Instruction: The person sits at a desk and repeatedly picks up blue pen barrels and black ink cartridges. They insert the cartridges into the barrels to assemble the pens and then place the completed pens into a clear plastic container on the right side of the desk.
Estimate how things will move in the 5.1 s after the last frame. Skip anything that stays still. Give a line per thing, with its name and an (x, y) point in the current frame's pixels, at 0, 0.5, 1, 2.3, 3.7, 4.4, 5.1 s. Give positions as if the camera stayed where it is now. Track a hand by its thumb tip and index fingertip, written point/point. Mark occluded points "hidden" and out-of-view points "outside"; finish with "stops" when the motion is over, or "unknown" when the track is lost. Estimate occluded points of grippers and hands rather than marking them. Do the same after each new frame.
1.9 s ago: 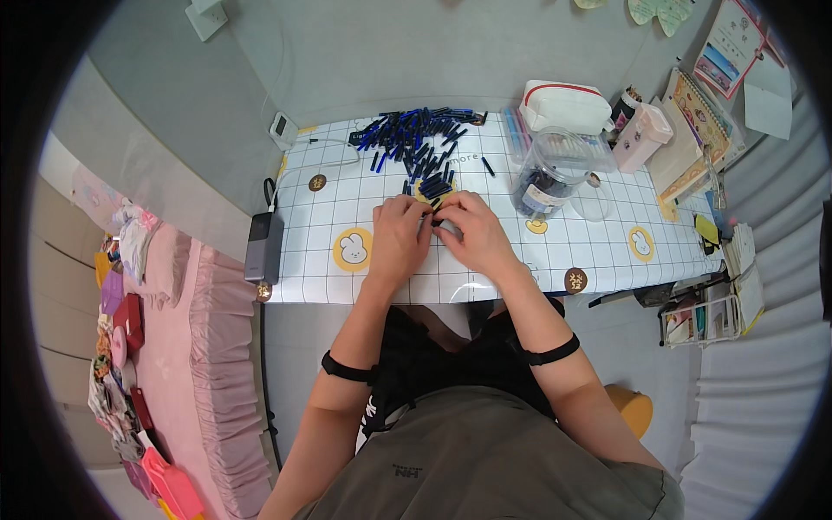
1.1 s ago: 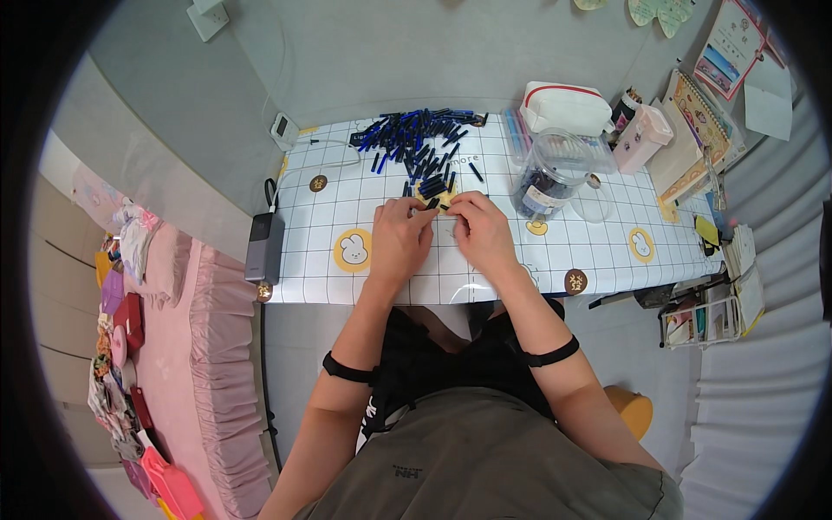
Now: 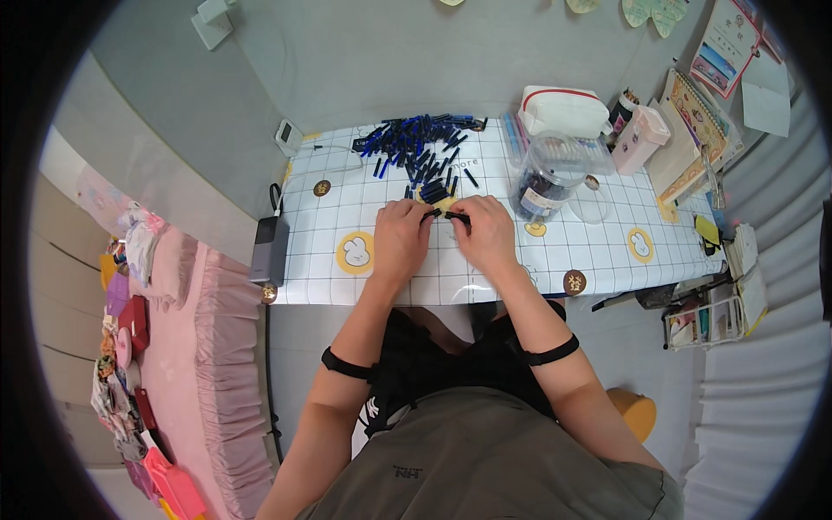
left hand: (428, 220)/(430, 210) (427, 234)/(424, 224) (427, 232)/(427, 222) (439, 219)/(437, 208) (440, 222)/(441, 209) (441, 224)/(440, 212) (451, 210)/(452, 197)

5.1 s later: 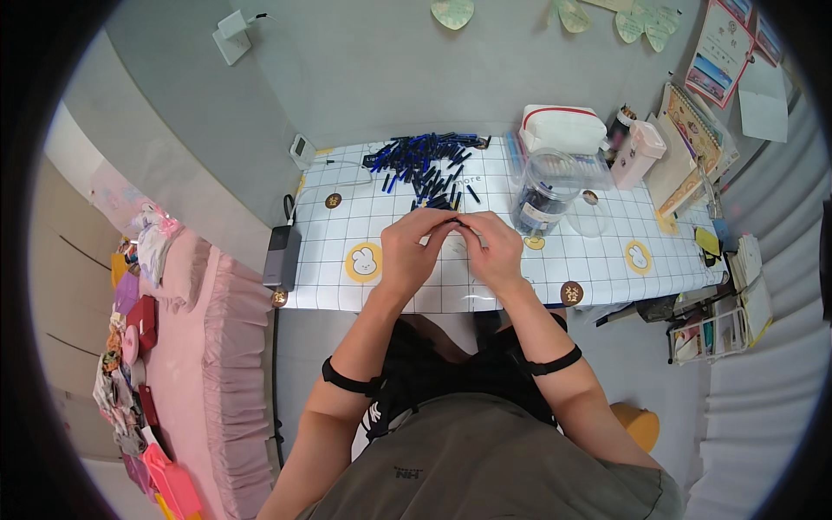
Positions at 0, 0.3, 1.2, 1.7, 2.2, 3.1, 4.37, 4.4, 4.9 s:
first bunch of dark ink cartridges: (454, 221) (506, 199) hidden hidden hidden hidden hidden hidden hidden
second bunch of dark ink cartridges: (439, 203) (439, 203) (439, 203) (439, 203) (433, 207) (432, 219) (444, 227) (445, 228) (453, 223)
left hand: (451, 224)/(452, 211) (503, 201)/(505, 187) (507, 165)/(489, 128) (397, 218)/(395, 198) (418, 225)/(411, 212) (429, 231)/(417, 235) (428, 229)/(413, 239) (429, 229)/(414, 237) (431, 231)/(419, 219)
right hand: (460, 226)/(461, 218) (515, 208)/(519, 196) (564, 182)/(565, 161) (454, 221)/(450, 201) (448, 232)/(444, 218) (442, 236)/(434, 220) (440, 241)/(443, 217) (441, 240)/(444, 216) (454, 231)/(458, 207)

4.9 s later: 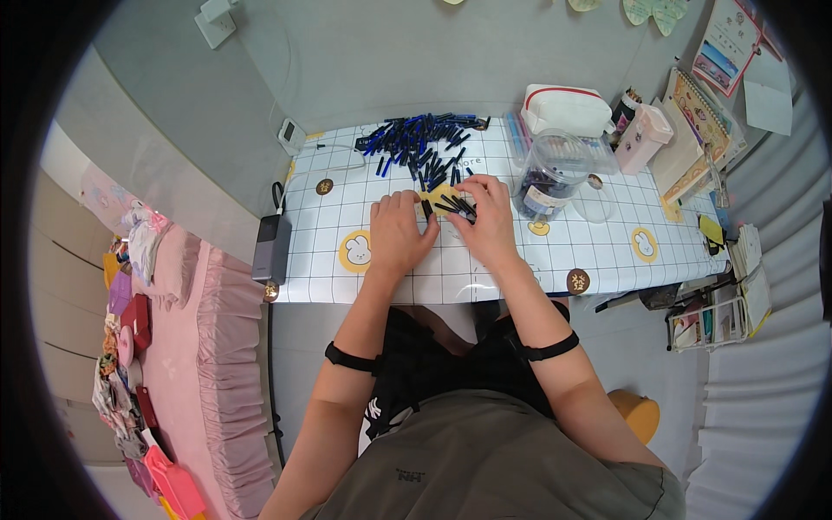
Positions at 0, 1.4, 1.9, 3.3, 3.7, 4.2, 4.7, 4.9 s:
second bunch of dark ink cartridges: (455, 207) (438, 205) (441, 203) (449, 194) (445, 200) stops
left hand: (431, 216)/(418, 203) (424, 213)/(421, 207) (421, 214)/(419, 204) (445, 205)/(442, 192) (441, 210)/(438, 198) stops
right hand: (455, 215)/(459, 190) (454, 215)/(447, 205) (466, 201)/(458, 193) (454, 199)/(457, 190) (451, 207)/(452, 195) stops

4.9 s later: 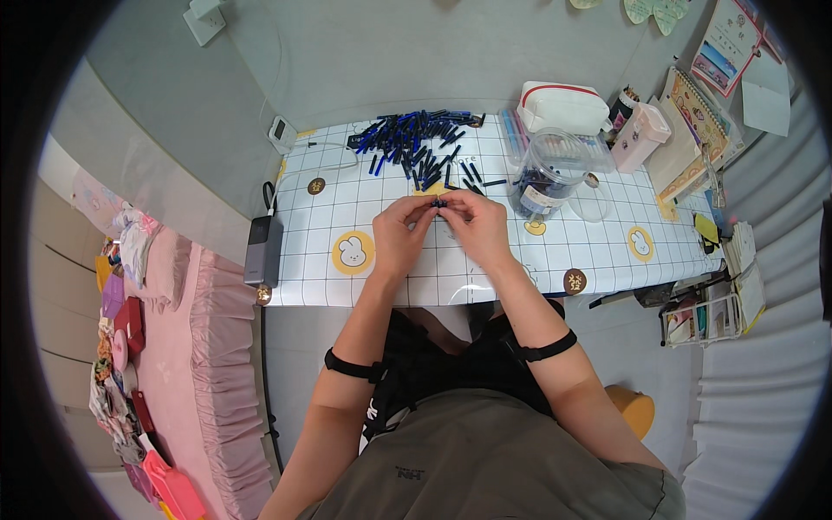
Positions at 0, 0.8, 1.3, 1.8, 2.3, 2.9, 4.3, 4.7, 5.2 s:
second bunch of dark ink cartridges: (438, 203) (441, 206) (442, 206) (504, 173) (565, 153) hidden hidden hidden hidden
third bunch of dark ink cartridges: (469, 177) (469, 177) (469, 177) (469, 177) (469, 177) (469, 177) (460, 201) stops
left hand: (432, 211)/(431, 199) (434, 211)/(432, 200) (437, 210)/(434, 199) (496, 172)/(502, 156) (559, 158)/(558, 145) (431, 184)/(427, 165) (439, 217)/(443, 200) (447, 214)/(442, 199) (429, 215)/(439, 203)
right hand: (443, 211)/(443, 197) (442, 212)/(446, 198) (441, 211)/(448, 199) (510, 182)/(512, 166) (570, 163)/(575, 151) (476, 188)/(468, 169) (458, 210)/(460, 187) (461, 213)/(457, 190) (465, 211)/(463, 197)

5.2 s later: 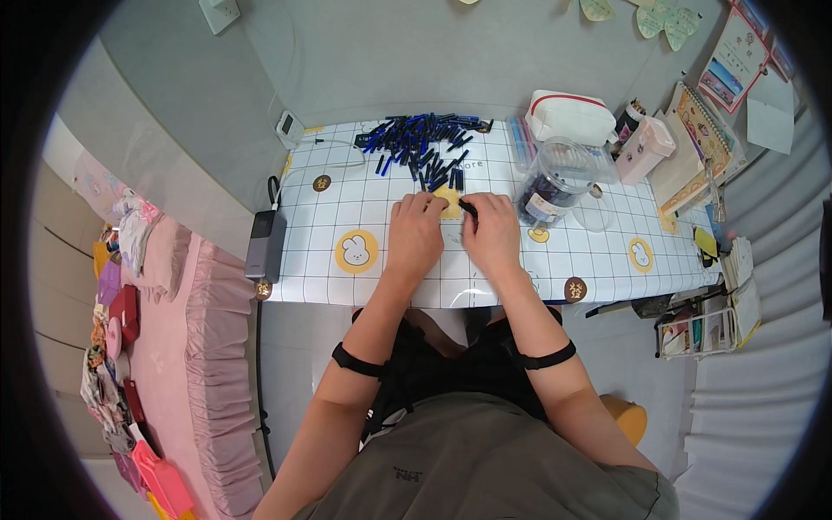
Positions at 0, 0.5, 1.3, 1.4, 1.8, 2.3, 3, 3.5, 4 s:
third bunch of dark ink cartridges: (463, 207) (450, 215) (453, 217) (451, 217) (444, 193) (443, 204) stops
left hand: (434, 217)/(444, 206) (428, 228)/(434, 215) (434, 229)/(434, 223) (436, 230)/(433, 223) (439, 204)/(437, 195) stops
right hand: (470, 215)/(468, 201) (471, 218)/(461, 201) (466, 227)/(465, 220) (465, 223)/(464, 215) (448, 203)/(451, 195) (450, 212)/(452, 201) stops

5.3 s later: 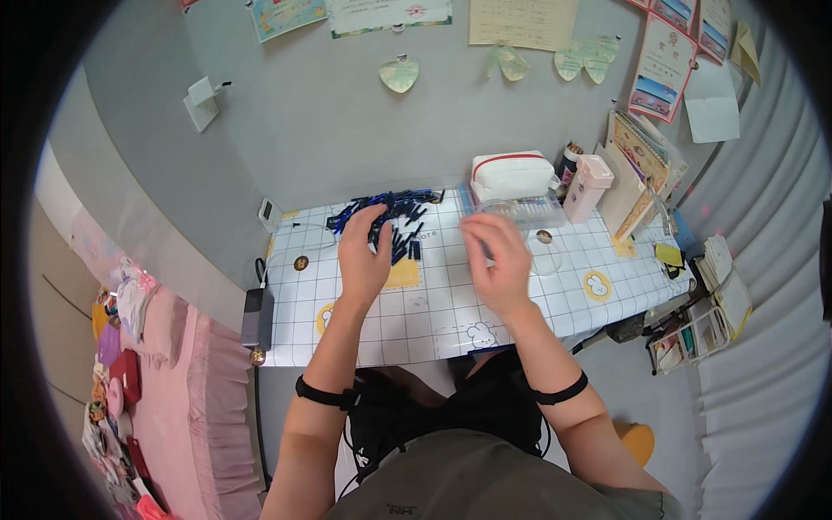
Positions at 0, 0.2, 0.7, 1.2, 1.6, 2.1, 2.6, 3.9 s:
fourth bunch of dark ink cartridges: (413, 250) (413, 250) (415, 265) (417, 279) (416, 277) (420, 273) (420, 276) (422, 286)
dark ink cartridge: hidden hidden hidden (396, 282) (398, 278) (380, 261) (378, 271) (401, 283)
left hand: (389, 226)/(385, 208) (388, 263)/(382, 243) (411, 296)/(408, 266) (405, 314)/(398, 287) (406, 313)/(399, 286) (390, 297)/(377, 271) (394, 306)/(387, 283) (410, 298)/(409, 287)
right hand: (468, 236)/(465, 228) (416, 262)/(412, 242) (422, 285)/(411, 256) (417, 297)/(424, 268) (414, 286)/(419, 267) (425, 280)/(421, 264) (422, 283)/(420, 267) (428, 287)/(419, 279)

